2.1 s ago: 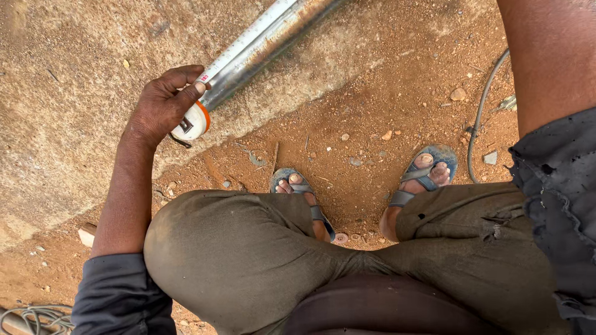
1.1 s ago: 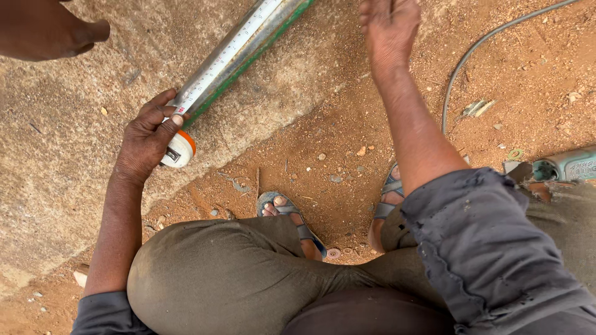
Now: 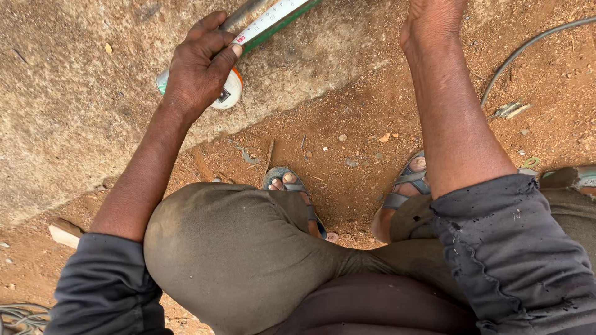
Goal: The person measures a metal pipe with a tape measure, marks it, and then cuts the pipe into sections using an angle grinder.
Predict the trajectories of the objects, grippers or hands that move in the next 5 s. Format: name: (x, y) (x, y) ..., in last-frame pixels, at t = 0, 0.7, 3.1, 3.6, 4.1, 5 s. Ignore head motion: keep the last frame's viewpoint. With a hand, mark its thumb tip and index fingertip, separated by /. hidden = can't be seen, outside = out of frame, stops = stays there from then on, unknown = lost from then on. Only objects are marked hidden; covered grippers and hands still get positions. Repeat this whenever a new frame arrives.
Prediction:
white and orange tape measure: (226, 88) (228, 90) (227, 86) (209, 81) (204, 71) (225, 97)
left hand: (237, 50)/(240, 45) (238, 51)/(238, 44) (234, 50)/(237, 47) (200, 37)/(190, 19) (184, 26)/(182, 42) (262, 77)/(250, 38)
right hand: outside outside/(360, 17) unknown

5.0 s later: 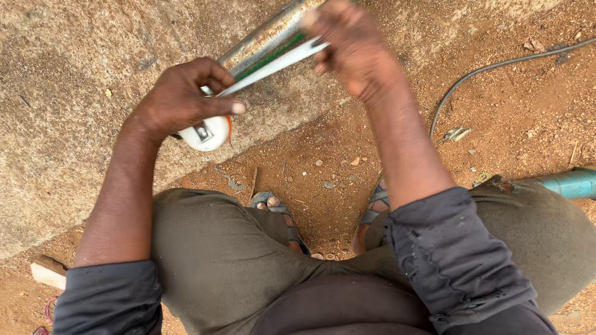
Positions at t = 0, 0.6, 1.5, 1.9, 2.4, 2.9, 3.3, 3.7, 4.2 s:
white and orange tape measure: (206, 131) (195, 134) (208, 125) (210, 122) (213, 122) stops
left hand: (239, 112)/(226, 78) (207, 97)/(212, 102) (217, 86)/(218, 91) (217, 83)/(217, 91) (219, 83)/(218, 91) (218, 80)/(217, 88) stops
right hand: (315, 22)/(324, 21) outside outside unknown

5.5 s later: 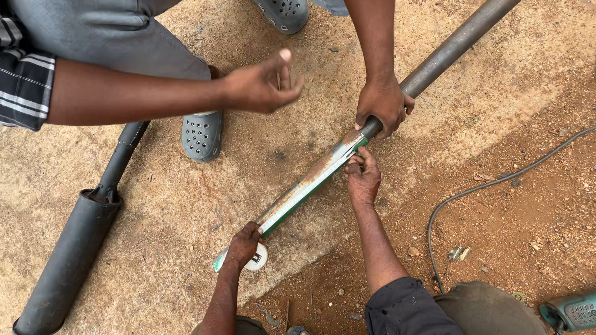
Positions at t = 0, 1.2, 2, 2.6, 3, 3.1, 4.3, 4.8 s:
white and orange tape measure: (255, 256) (257, 256) (257, 253) (257, 252) (257, 252) (257, 252) (258, 248) (265, 237)
left hand: (258, 230)/(262, 232) (259, 229)/(262, 229) (260, 226)/(261, 227) (260, 224)/(262, 226) (260, 224)/(261, 225) (260, 224)/(262, 226) (263, 223)/(265, 224) (272, 203)/(277, 204)
right hand: (352, 162)/(360, 147) (354, 162)/(361, 147) (353, 162)/(360, 145) (354, 162)/(362, 144) (354, 162)/(363, 144) (354, 163)/(364, 145) (325, 149)/(316, 140) (290, 189)/(282, 191)

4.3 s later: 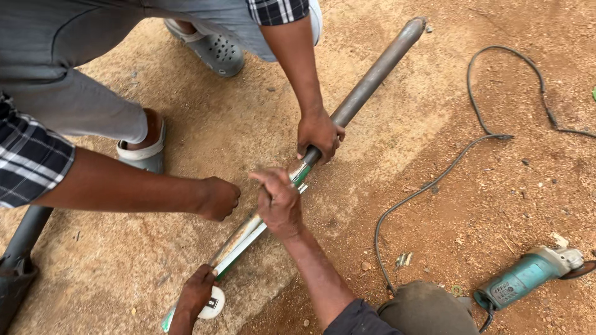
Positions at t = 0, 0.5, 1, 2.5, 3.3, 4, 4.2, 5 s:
white and orange tape measure: (211, 302) (218, 288) hidden (260, 294) (259, 296) (260, 297) (259, 297) (261, 290)
left hand: (214, 273)/(217, 274) (221, 250)/(227, 250) (270, 192)/(278, 189) (280, 264)/(279, 269) (275, 269)/(275, 273) (276, 269)/(276, 273) (277, 270)/(276, 275) (277, 264)/(279, 267)
right hand: (266, 185)/(256, 178) (232, 225)/(224, 229) (183, 315)/(168, 317) (263, 333)/(254, 325) (287, 328)/(273, 312) (301, 318)/(283, 298) (310, 268)/(278, 287) (292, 294)/(278, 289)

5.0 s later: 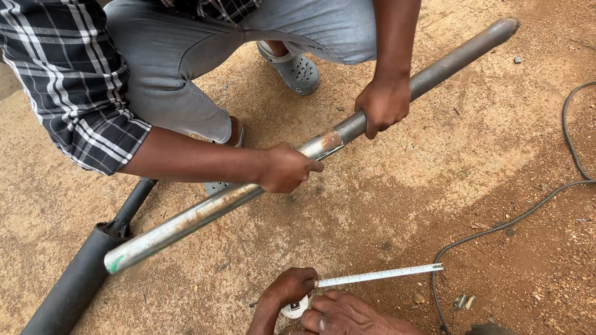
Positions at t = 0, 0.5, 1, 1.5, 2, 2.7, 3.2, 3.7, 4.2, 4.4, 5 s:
white and orange tape measure: (294, 305) (288, 305) (290, 308) (261, 303) (202, 325) (216, 318) (237, 314) (322, 298) (315, 302) (320, 300) (318, 285)
left hand: (315, 283)/(315, 287) (208, 251)/(228, 246) (310, 280)/(310, 289) (279, 273)/(281, 281) (221, 290)/(225, 297) (237, 285)/(238, 292) (261, 284)/(262, 288) (315, 268)/(322, 271) (289, 271)/(304, 263) (296, 271)/(306, 257) (210, 297)/(204, 286)
right hand: (332, 315)/(316, 307) (329, 327)/(315, 279) (507, 192)/(420, 154) (399, 192)/(389, 189) (348, 216)/(349, 210) (359, 202)/(355, 195) (365, 195)/(362, 187) (312, 260)/(312, 236) (300, 280)/(292, 253) (302, 277)/(295, 254) (303, 270)/(298, 270)

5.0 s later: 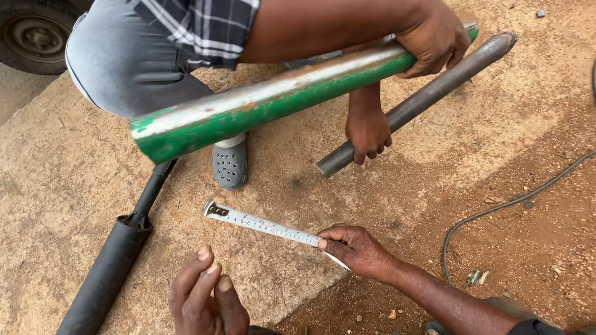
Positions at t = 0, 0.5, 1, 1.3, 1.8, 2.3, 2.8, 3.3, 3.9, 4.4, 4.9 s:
white and orange tape measure: (339, 260) (338, 263) (384, 229) (405, 207) (397, 210) (421, 196) (389, 234) (364, 252) (357, 254) (368, 264) (365, 269)
green and silver metal pipe: (312, 86) (312, 86) (203, 231) (229, 222) (248, 232) (301, 249) (295, 231) (291, 235) (288, 232) (274, 234) (274, 237)
left hand: (224, 280)/(217, 271) (232, 178)/(192, 129) (246, 221)/(232, 213) (268, 233)/(256, 229) (252, 183)/(263, 184) (318, 230)/(290, 216) (250, 225)/(231, 205) (252, 239)/(231, 210) (240, 234)/(228, 214) (219, 234)/(221, 216) (220, 235)/(224, 216)
right hand: (322, 246)/(318, 245) (318, 253)/(315, 255) (359, 216)/(356, 220) (387, 187)/(382, 186) (378, 190)/(373, 190) (398, 176)/(393, 175) (365, 220)/(363, 220) (338, 235)/(336, 235) (333, 239)/(340, 246) (340, 252)/(348, 232) (333, 254)/(342, 241)

